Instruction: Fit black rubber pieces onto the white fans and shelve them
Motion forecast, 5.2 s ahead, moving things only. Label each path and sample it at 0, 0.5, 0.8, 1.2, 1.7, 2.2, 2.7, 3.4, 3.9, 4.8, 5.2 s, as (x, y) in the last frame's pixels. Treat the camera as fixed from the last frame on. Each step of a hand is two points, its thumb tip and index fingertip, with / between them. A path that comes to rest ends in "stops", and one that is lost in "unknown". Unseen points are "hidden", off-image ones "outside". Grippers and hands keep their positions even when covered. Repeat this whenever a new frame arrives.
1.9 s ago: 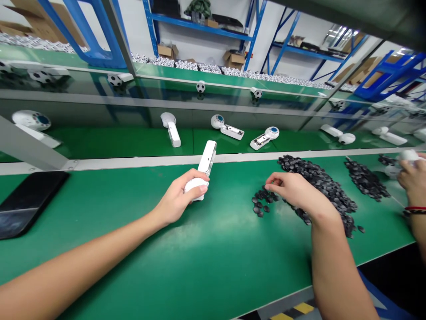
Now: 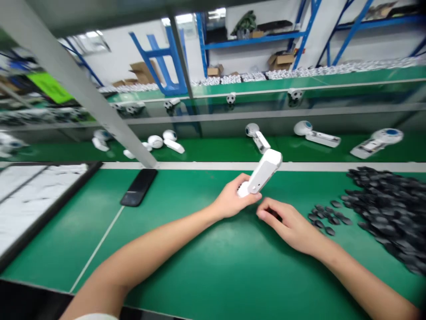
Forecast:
white handheld fan: (260, 175) (235, 143) (245, 141) (278, 141) stops
white handheld fan: (172, 141) (172, 141) (172, 141) (208, 140) (222, 139) (307, 165) (298, 201) (264, 193) (250, 208) (248, 211) (258, 202)
black rubber piece: hidden hidden hidden hidden hidden hidden (291, 195) (286, 197) (269, 197) (261, 192) (257, 190)
left hand: (262, 197)/(255, 189) (224, 149)/(220, 153) (223, 149)/(214, 147) (201, 138)/(193, 132) (212, 131)/(209, 135) (238, 151)/(245, 157) (274, 189)/(269, 189) (256, 176)/(257, 175) (265, 183)/(263, 178) (273, 196)/(265, 184) (257, 176)/(257, 181)
right hand: (258, 211)/(263, 220) (271, 209)/(274, 218) (302, 192)/(301, 199) (314, 217)/(316, 212) (318, 217)/(314, 212) (311, 217)/(313, 217) (293, 197)/(289, 197) (288, 196)/(287, 198) (272, 201)/(274, 202) (292, 198)/(288, 201) (290, 199)/(289, 201)

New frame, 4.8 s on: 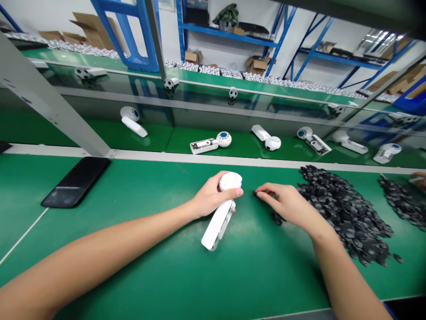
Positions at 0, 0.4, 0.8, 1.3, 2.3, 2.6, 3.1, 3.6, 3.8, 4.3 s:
white handheld fan: (223, 209) (219, 202) (225, 197) (239, 191) (240, 195) (227, 182) (227, 180) (228, 180) (228, 181) (226, 178)
black rubber piece: (254, 193) (257, 192) (256, 191) (249, 201) hidden hidden hidden hidden hidden hidden
black rubber piece: hidden hidden hidden hidden (278, 200) (269, 186) (250, 192) (246, 193) (244, 194) (240, 195)
left hand: (244, 190)/(238, 179) (231, 170)/(230, 176) (238, 176)/(234, 168) (254, 217)/(243, 176) (245, 210)/(255, 182) (232, 200)/(232, 174) (231, 200)/(235, 173) (232, 201)/(235, 175) (231, 201)/(236, 176) (230, 197)/(234, 172)
right hand: (260, 192)/(256, 195) (258, 193)/(257, 195) (259, 190)/(258, 194) (245, 203)/(255, 211) (277, 197)/(281, 199) (268, 183)/(269, 190) (252, 197)/(249, 194) (262, 188)/(264, 196) (256, 189)/(258, 196) (241, 198)/(239, 201)

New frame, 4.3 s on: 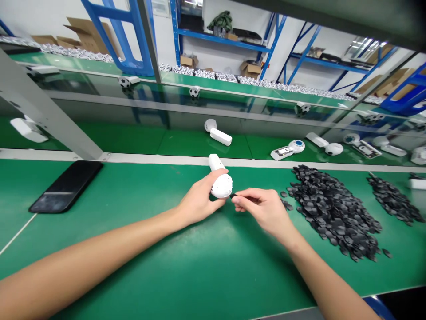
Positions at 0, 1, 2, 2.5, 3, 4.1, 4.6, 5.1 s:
white handheld fan: (220, 179) (225, 186) (221, 180) (222, 171) (224, 176) (209, 166) (231, 180) (239, 185)
black rubber piece: hidden hidden (268, 202) (229, 198) (226, 202) hidden hidden hidden
black rubber piece: hidden hidden hidden hidden hidden (262, 183) (229, 198) (229, 204)
left hand: (223, 198)/(227, 173) (235, 215)/(231, 182) (230, 199)/(228, 175) (229, 212)/(236, 183) (237, 217)/(234, 196) (226, 195)/(222, 173) (226, 205)/(230, 191) (226, 211)/(236, 190)
right hand: (234, 199)/(232, 201) (227, 205)/(227, 184) (267, 202)/(269, 208) (227, 200)/(232, 203) (223, 206)/(237, 213) (263, 186)/(262, 186) (228, 201)/(232, 203) (228, 206)/(232, 208)

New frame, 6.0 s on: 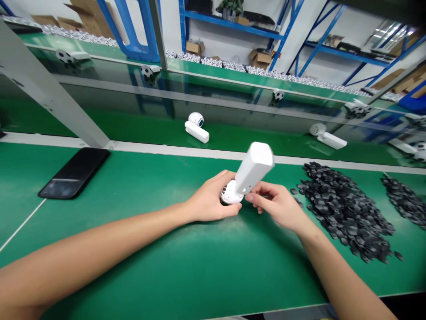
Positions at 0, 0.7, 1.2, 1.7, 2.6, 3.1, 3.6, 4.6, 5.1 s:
white handheld fan: (247, 175) (238, 183) (237, 174) (252, 186) (240, 144) (239, 130) (248, 130) stops
white handheld fan: (196, 128) (196, 128) (196, 128) (196, 128) (196, 128) (196, 128) (308, 134) (234, 191) (234, 189)
black rubber piece: hidden hidden (247, 188) (242, 205) hidden hidden hidden hidden hidden
left hand: (237, 205)/(243, 185) (240, 222)/(248, 196) (240, 215)/(246, 188) (239, 214)/(245, 195) (226, 163)/(221, 158) (229, 119)/(216, 122) (289, 126)/(283, 124) (237, 190)/(238, 188) (248, 188)/(244, 195)
right hand: (246, 196)/(252, 202) (251, 191)/(255, 200) (249, 192)/(252, 200) (243, 207)/(245, 212) (294, 166)/(275, 170) (302, 178)/(298, 178) (305, 163)/(296, 166) (277, 182)/(276, 184) (263, 184)/(260, 184)

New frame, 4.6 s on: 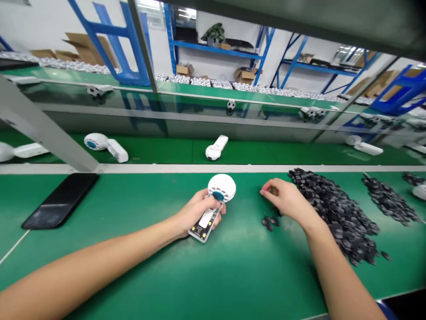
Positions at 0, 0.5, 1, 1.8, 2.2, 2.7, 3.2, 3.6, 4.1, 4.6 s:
white handheld fan: (212, 207) (218, 206) (221, 200) (221, 220) (219, 219) (215, 225) (215, 224) (216, 223) (214, 224) (210, 222)
black rubber piece: hidden (248, 194) (243, 196) (227, 201) (229, 200) hidden hidden hidden hidden (221, 206)
left hand: (221, 205)/(222, 202) (230, 202)/(229, 209) (226, 190)/(222, 182) (235, 202)/(225, 185) (237, 206)/(224, 189) (235, 212)/(228, 198) (233, 213)/(226, 198) (234, 213)/(227, 198) (233, 211)/(227, 197) (225, 189)/(226, 194)
right hand: (263, 191)/(263, 194) (250, 195)/(247, 194) (243, 197)/(246, 199) (228, 204)/(230, 207) (229, 203)/(232, 208) (275, 207)/(267, 204) (281, 222)/(274, 217) (267, 225)/(262, 218) (248, 192)/(247, 196) (250, 201)/(247, 203)

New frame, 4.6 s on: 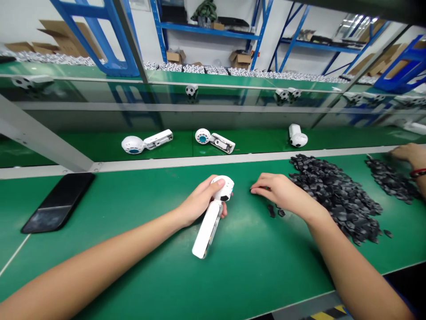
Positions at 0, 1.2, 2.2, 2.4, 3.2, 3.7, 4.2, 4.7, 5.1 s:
white handheld fan: (214, 213) (231, 189) (219, 183) (222, 183) (224, 185) (221, 184) (209, 172) (217, 169) (224, 170)
black rubber piece: hidden hidden (239, 199) (233, 198) (232, 204) hidden hidden hidden hidden
black rubber piece: hidden hidden hidden hidden hidden hidden hidden (241, 200) (231, 199)
left hand: (227, 180)/(228, 185) (249, 207)/(241, 176) (227, 200)/(223, 175) (230, 206)/(227, 175) (244, 213)/(231, 181) (231, 201)/(227, 180) (219, 174)/(216, 164) (227, 201)/(227, 180) (234, 213)/(236, 187)
right hand: (253, 190)/(250, 192) (253, 190)/(250, 201) (243, 199)/(245, 201) (235, 200)/(238, 202) (230, 206)/(229, 184) (251, 194)/(236, 182) (276, 195)/(281, 196) (243, 201)/(240, 198) (228, 203)/(236, 206)

